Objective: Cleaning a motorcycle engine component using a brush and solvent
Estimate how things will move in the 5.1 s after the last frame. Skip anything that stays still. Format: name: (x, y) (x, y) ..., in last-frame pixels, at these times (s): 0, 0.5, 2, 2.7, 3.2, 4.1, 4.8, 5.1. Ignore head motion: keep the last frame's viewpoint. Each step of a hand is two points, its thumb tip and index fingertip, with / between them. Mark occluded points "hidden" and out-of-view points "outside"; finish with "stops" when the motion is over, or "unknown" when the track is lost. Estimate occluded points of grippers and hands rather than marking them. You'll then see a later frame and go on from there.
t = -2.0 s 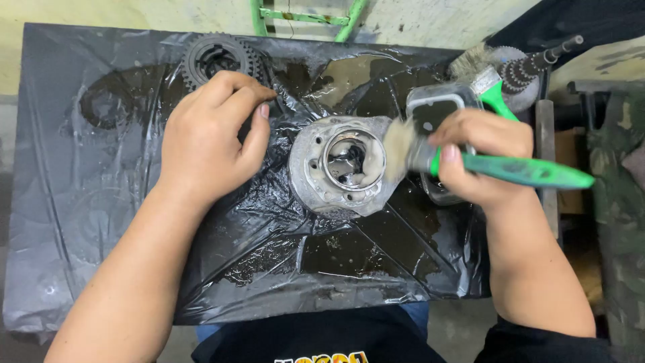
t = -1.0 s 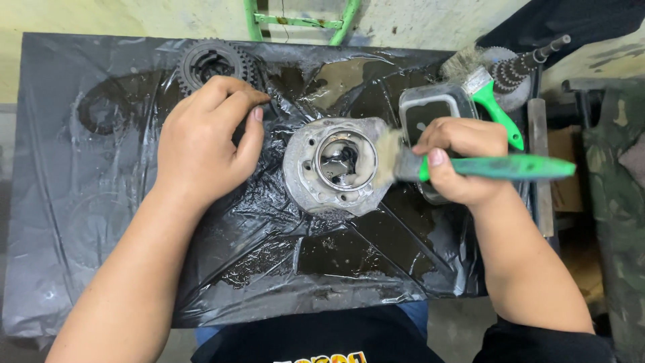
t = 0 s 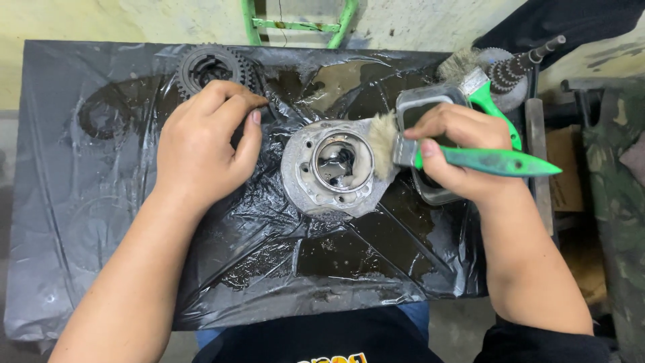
green-handled paintbrush: (462, 157) (478, 161) (470, 161) (462, 178) (477, 166) (467, 156) (468, 156) (459, 151)
right hand: (422, 137)/(415, 142) (434, 150)/(426, 162) (439, 131)/(439, 153) (424, 167)/(425, 182) (442, 149)/(430, 161) (437, 136)/(421, 141) (438, 146)/(419, 156) (427, 131)/(410, 133)

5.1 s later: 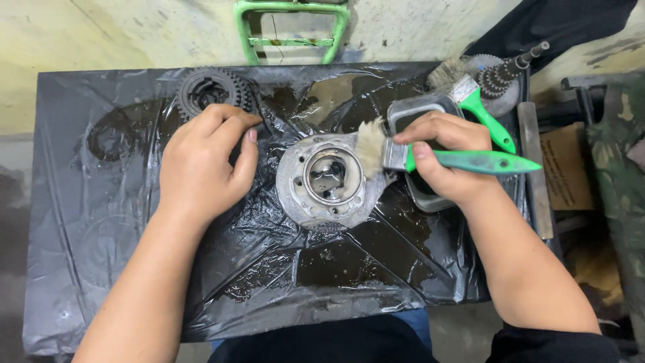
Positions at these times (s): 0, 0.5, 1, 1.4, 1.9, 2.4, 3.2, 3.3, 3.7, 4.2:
green-handled paintbrush: (446, 159) (454, 158) (448, 155) (451, 159) (446, 158) (451, 155) (452, 158) (443, 164) (449, 183) (443, 183)
right hand: (414, 142)/(399, 143) (426, 147)/(407, 156) (415, 149)/(404, 156) (414, 157)/(402, 167) (411, 140)/(401, 143) (419, 146)/(403, 166) (416, 144)/(403, 152) (410, 144)/(399, 150) (416, 161)/(408, 172) (409, 173)/(392, 186)

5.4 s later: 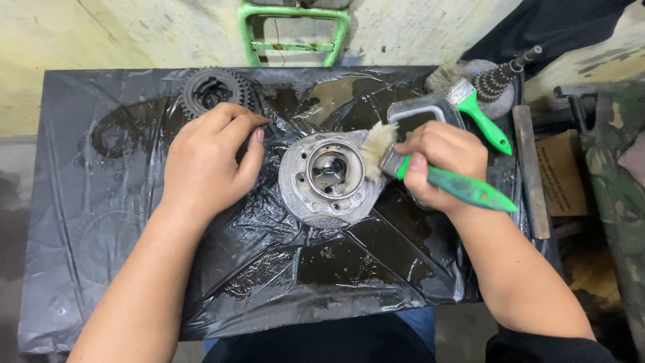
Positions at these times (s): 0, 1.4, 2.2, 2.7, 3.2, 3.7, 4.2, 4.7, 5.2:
green-handled paintbrush: (435, 175) (449, 175) (446, 169) (433, 160) (456, 166) (452, 170) (422, 220) (440, 212) (447, 194)
right hand: (414, 151)/(402, 157) (418, 155)/(404, 165) (414, 162)/(398, 176) (410, 136)/(401, 143) (424, 153)/(412, 169) (418, 154)/(408, 166) (390, 212)/(374, 220) (406, 197)/(391, 203) (414, 174)/(399, 185)

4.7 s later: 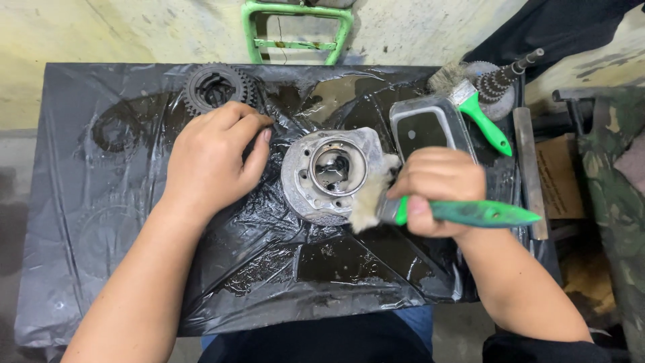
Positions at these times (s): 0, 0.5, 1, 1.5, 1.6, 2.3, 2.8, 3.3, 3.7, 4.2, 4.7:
green-handled paintbrush: (441, 211) (449, 193) (438, 189) (450, 166) (441, 170) (446, 176) (444, 181) (437, 182) (443, 178) (442, 193) (447, 173)
right hand: (408, 196)/(393, 202) (417, 173)/(401, 184) (405, 181)/(392, 196) (416, 150)/(403, 163) (416, 148)/(408, 156) (423, 154)/(407, 164) (412, 166)/(398, 188) (411, 158)/(407, 166) (418, 157)/(408, 166) (404, 178)/(395, 195) (411, 160)/(397, 177)

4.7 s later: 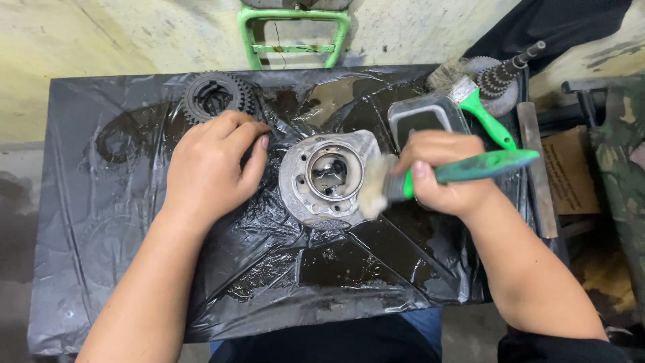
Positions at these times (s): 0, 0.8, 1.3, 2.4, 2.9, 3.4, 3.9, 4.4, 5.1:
green-handled paintbrush: (445, 173) (437, 172) (439, 191) (438, 199) (437, 167) (425, 187) (437, 166) (438, 163) (442, 157)
right hand: (408, 162)/(396, 179) (409, 149)/(401, 157) (398, 178)/(391, 198) (395, 186)/(390, 203) (406, 150)/(393, 171) (402, 165)/(404, 174) (411, 152)/(392, 176) (419, 143)/(404, 153) (477, 128)/(414, 147)

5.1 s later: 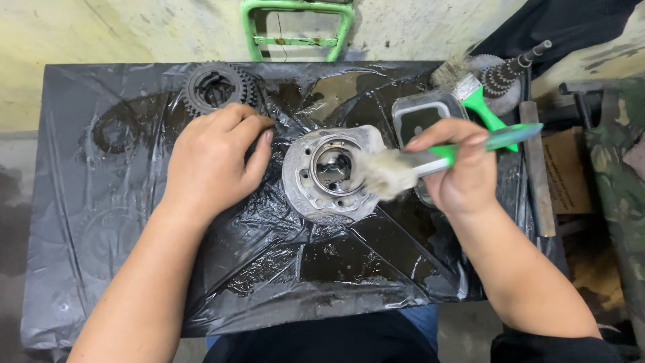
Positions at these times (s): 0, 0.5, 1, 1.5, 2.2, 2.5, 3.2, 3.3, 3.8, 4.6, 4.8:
green-handled paintbrush: (445, 154) (456, 149) (459, 166) (435, 168) (455, 170) (463, 147) (465, 141) (470, 138) (448, 155) (442, 142) (426, 150)
right hand: (482, 126)/(418, 143) (456, 126)/(422, 123) (434, 162)/(422, 148) (404, 181)/(405, 153) (434, 178)/(421, 169) (448, 138)/(432, 129) (429, 129)/(418, 129) (432, 128)/(418, 126) (450, 156)/(407, 134) (467, 131)/(423, 113) (432, 139)/(403, 133)

